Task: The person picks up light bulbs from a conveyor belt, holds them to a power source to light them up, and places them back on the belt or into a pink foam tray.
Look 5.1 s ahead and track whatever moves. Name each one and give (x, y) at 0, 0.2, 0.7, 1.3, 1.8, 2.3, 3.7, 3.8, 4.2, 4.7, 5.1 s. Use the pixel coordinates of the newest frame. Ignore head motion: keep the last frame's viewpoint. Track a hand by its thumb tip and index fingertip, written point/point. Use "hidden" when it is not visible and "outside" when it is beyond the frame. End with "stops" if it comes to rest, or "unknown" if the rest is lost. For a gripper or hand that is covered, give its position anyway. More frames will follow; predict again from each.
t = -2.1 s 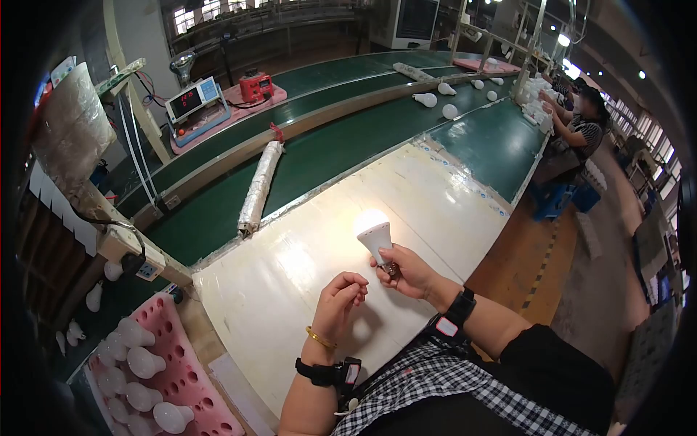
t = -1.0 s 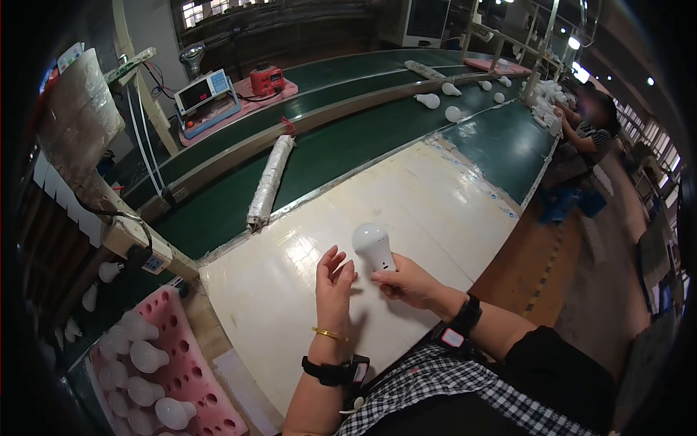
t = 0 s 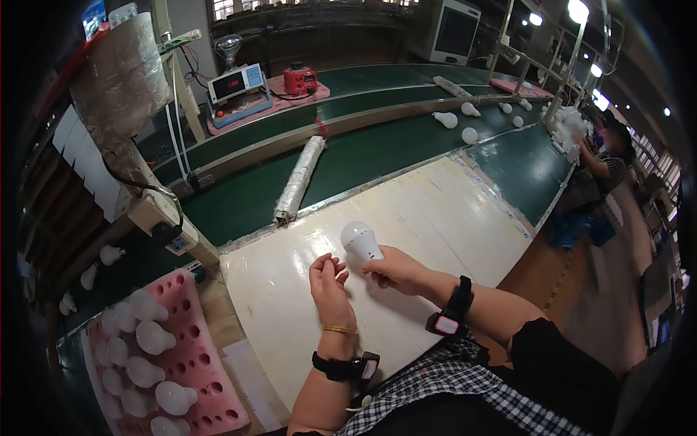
white light bulb: (360, 243) (298, 192) (227, 197) stops
left hand: (326, 262)/(326, 253) (336, 262)/(342, 259) (341, 264)/(353, 270) (351, 269)/(360, 275) (356, 269)/(364, 276) (357, 269)/(364, 277) (373, 272)/(378, 268) (371, 272)/(376, 267) (373, 273)/(380, 270) (373, 274)/(380, 288) (368, 273)/(377, 284)
right hand: (363, 267)/(364, 264) (314, 209)/(311, 206) (442, 255)/(439, 236) (488, 254)/(492, 243) (489, 254)/(492, 244) unknown

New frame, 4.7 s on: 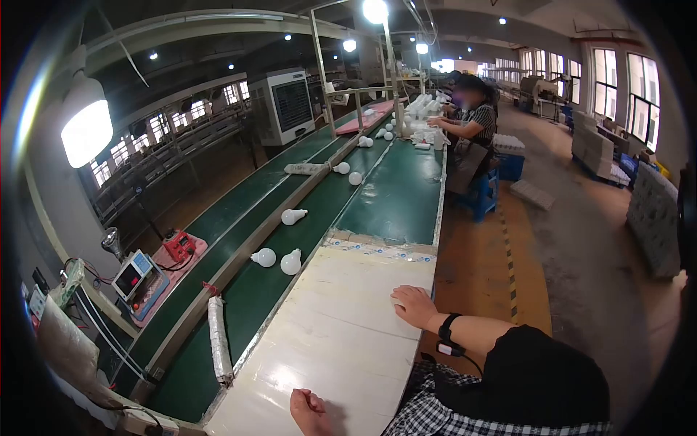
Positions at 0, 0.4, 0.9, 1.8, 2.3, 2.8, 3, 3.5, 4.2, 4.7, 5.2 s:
white light bulb: (291, 263) (291, 263) (291, 263) (242, 297) (230, 329) (267, 360) (266, 359) (248, 340) (197, 395) stops
white light bulb: (265, 257) (265, 257) (265, 257) (265, 257) (265, 257) (265, 257) (265, 257) (265, 257) (223, 290) (259, 341) (277, 365)
left hand: (299, 394)/(309, 402) (298, 394)/(309, 398) (297, 394)/(307, 396) (271, 396)/(282, 401) (274, 395)/(285, 397) (277, 395)/(285, 397) (275, 394)/(284, 397) (272, 396)/(281, 399) (264, 403)/(274, 405) (264, 399)/(274, 403) (263, 398)/(272, 401)
right hand: (398, 307)/(395, 297) (398, 307)/(395, 297) (398, 307)/(394, 298) (284, 286)/(266, 274) (264, 336)/(267, 336) (291, 364)/(289, 364) (287, 364)/(284, 365) (261, 349)/(261, 349) (239, 298)/(233, 283) (263, 324)/(259, 331) (272, 350)/(270, 353)

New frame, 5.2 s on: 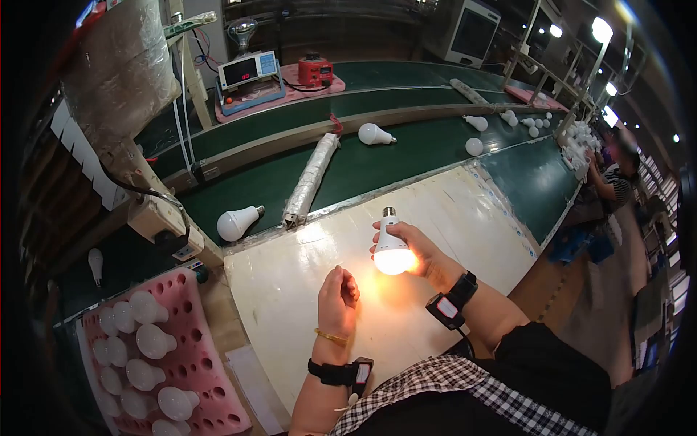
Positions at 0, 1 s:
white light bulb: (392, 246) (283, 163)
right hand: (388, 227)/(376, 228) (355, 167)/(356, 152)

